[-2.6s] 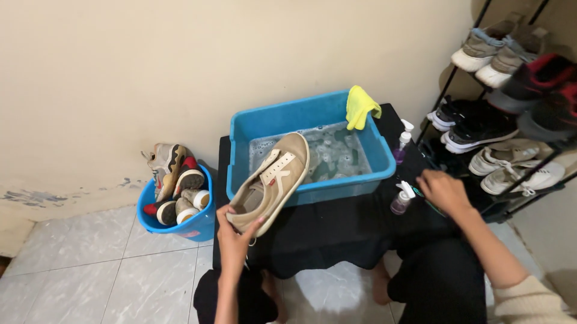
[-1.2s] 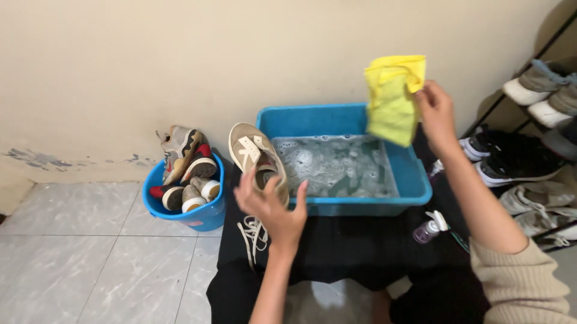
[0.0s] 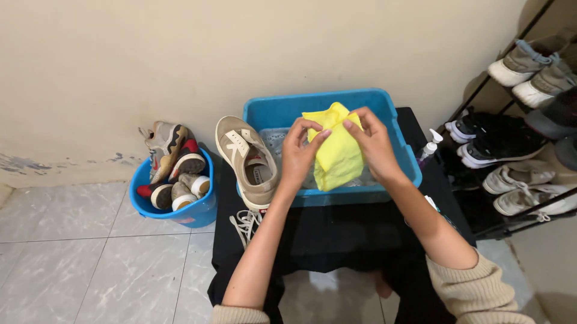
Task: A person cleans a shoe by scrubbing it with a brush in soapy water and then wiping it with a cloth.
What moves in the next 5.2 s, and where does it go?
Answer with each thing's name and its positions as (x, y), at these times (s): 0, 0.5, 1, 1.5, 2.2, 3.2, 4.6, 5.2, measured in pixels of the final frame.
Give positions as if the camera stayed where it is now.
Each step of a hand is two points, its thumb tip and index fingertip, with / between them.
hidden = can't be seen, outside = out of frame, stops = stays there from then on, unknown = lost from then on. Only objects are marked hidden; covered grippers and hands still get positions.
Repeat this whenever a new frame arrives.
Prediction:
yellow cloth: (336, 147) (338, 142) (349, 147) (345, 159) (362, 133) (335, 144) (341, 152) (352, 155)
left hand: (330, 133)/(321, 132) (319, 125)/(320, 127) (329, 124)/(330, 117) (354, 143)/(349, 124) (356, 155)/(331, 117) (299, 129)/(307, 120) (348, 158)/(337, 153) (371, 155)/(360, 154)
right hand: (346, 122)/(347, 121) (355, 125)/(356, 125) (364, 112)/(368, 111) (356, 150)/(353, 138) (374, 110)/(377, 100) (374, 150)/(379, 144) (357, 140)/(361, 137) (351, 116)/(361, 125)

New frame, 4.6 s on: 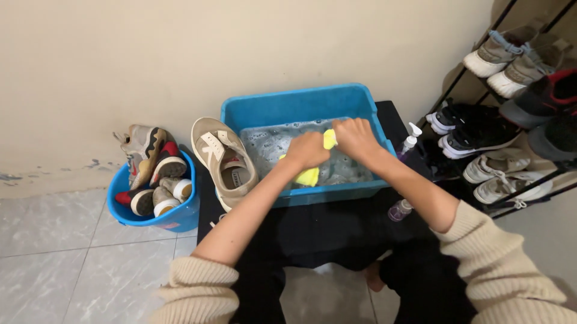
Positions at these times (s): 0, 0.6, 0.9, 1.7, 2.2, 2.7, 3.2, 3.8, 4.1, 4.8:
yellow cloth: (323, 148) (332, 151) (320, 145) (337, 122) (336, 134) (323, 131) (338, 128) (338, 124) (339, 127) (343, 136)
left hand: (329, 154)/(319, 150) (350, 150)/(340, 149) (321, 151)/(318, 144) (324, 133)/(321, 123) (349, 145)/(345, 146) (313, 143)/(310, 135) (328, 117)/(342, 114) (340, 144)/(336, 145) (348, 143)/(341, 139) (316, 119)/(328, 114)
right hand: (337, 136)/(341, 133) (329, 112)/(339, 121) (331, 147)/(327, 123) (348, 125)/(358, 121) (328, 106)/(340, 112) (330, 119)/(323, 110) (332, 145)/(345, 143) (336, 111)/(339, 115) (329, 106)/(335, 111) (324, 146)/(335, 150)

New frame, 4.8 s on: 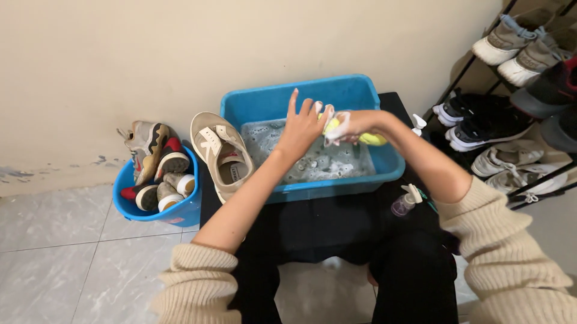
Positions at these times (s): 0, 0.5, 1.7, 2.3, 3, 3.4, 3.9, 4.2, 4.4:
yellow cloth: (344, 129) (358, 107) (363, 134) (320, 140) (314, 132) (311, 134) (301, 145) (293, 132) (301, 127)
left hand: (317, 111)/(329, 106) (332, 134)/(327, 122) (319, 155)/(306, 134) (306, 133)/(309, 132) (298, 120)/(300, 122) (291, 115)/(292, 113) (299, 131)/(283, 131) (280, 117)/(288, 116) (284, 115)/(299, 117)
right hand: (325, 139)/(336, 143) (339, 111)/(342, 118) (354, 132)/(353, 124) (317, 133)/(313, 128) (320, 126)/(316, 119) (335, 111)/(333, 112) (336, 133)/(336, 127) (302, 133)/(302, 129) (305, 129)/(304, 129)

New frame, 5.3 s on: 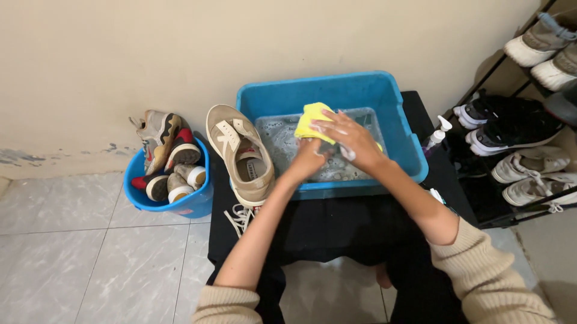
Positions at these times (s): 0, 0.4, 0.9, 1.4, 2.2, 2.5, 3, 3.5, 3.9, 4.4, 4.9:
yellow cloth: (320, 124) (340, 132) (333, 130) (337, 142) (317, 138) (321, 128) (366, 110) (349, 136) (367, 124) (334, 132) (344, 133)
left hand: (330, 154)/(325, 134) (340, 131)/(320, 129) (327, 131)/(317, 115) (324, 125)/(323, 119) (301, 119)/(299, 116) (309, 115)/(308, 113) (326, 124)/(325, 114) (339, 132)/(342, 109) (357, 140)/(352, 121) (330, 120)/(320, 99) (348, 134)/(341, 122)
right hand: (334, 129)/(313, 128) (348, 124)/(349, 116) (344, 134)/(345, 115) (354, 137)/(352, 127) (340, 132)/(334, 121) (329, 143)/(323, 127) (425, 75)/(426, 77) (375, 121)/(365, 123) (376, 99)/(376, 89) (324, 163)/(311, 144) (330, 148)/(312, 138)

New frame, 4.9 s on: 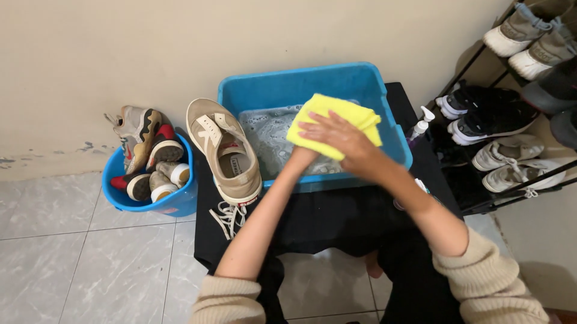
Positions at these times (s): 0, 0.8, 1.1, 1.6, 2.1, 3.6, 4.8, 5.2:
beige sneaker with white stripe: (224, 151) (224, 151) (224, 151) (249, 153) (295, 171) (295, 166) (304, 167) (309, 176)
yellow cloth: (335, 125) (339, 124) (357, 134) (373, 143) (324, 180) (299, 218) (325, 213) (333, 200)
left hand: (339, 127)/(332, 114) (320, 116)/(321, 103) (298, 127)/(277, 100) (260, 179)/(244, 177) (276, 196)/(261, 206) (272, 203)/(261, 209) (277, 213)/(271, 206) (282, 217)/(266, 218)
right hand: (322, 140)/(303, 130) (360, 108)/(357, 100) (363, 123)/(364, 108) (374, 123)/(382, 120) (320, 166)/(322, 156) (289, 235)/(297, 203) (314, 232)/(322, 211) (362, 158)/(366, 139)

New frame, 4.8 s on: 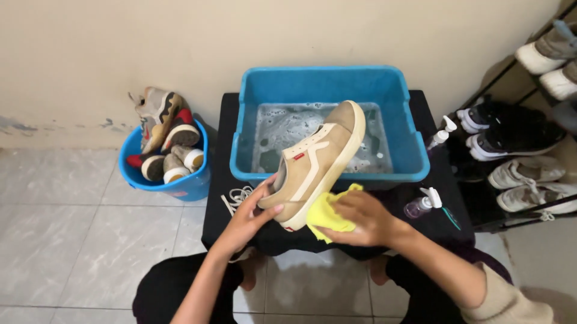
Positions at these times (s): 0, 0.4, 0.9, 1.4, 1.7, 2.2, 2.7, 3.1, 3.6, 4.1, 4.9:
beige sneaker with white stripe: (314, 166) (318, 175) (324, 173) (323, 174) (324, 175) (319, 173) (322, 169) (319, 171) (316, 164) (333, 179) (333, 177)
yellow cloth: (330, 213) (339, 201) (369, 159) (400, 133) (374, 150) (395, 136) (306, 196) (323, 171) (297, 194) (306, 194) (308, 191)
left hand: (282, 208)/(277, 201) (287, 212)/(271, 212) (290, 218)/(270, 215) (290, 220)/(272, 218) (289, 220)/(272, 218) (287, 214)/(270, 213) (287, 215)/(272, 212) (292, 211)/(276, 209) (280, 198)/(273, 196) (296, 220)/(289, 212) (297, 216)/(290, 208)
right hand: (317, 231)/(327, 211) (372, 163)/(379, 144) (418, 139)/(425, 115) (387, 140)/(389, 116) (364, 163)/(363, 141) (384, 146)/(394, 128) (308, 216)/(291, 196) (315, 189)/(307, 165) (296, 214)/(283, 195) (293, 229)/(287, 194) (296, 203)/(295, 184)

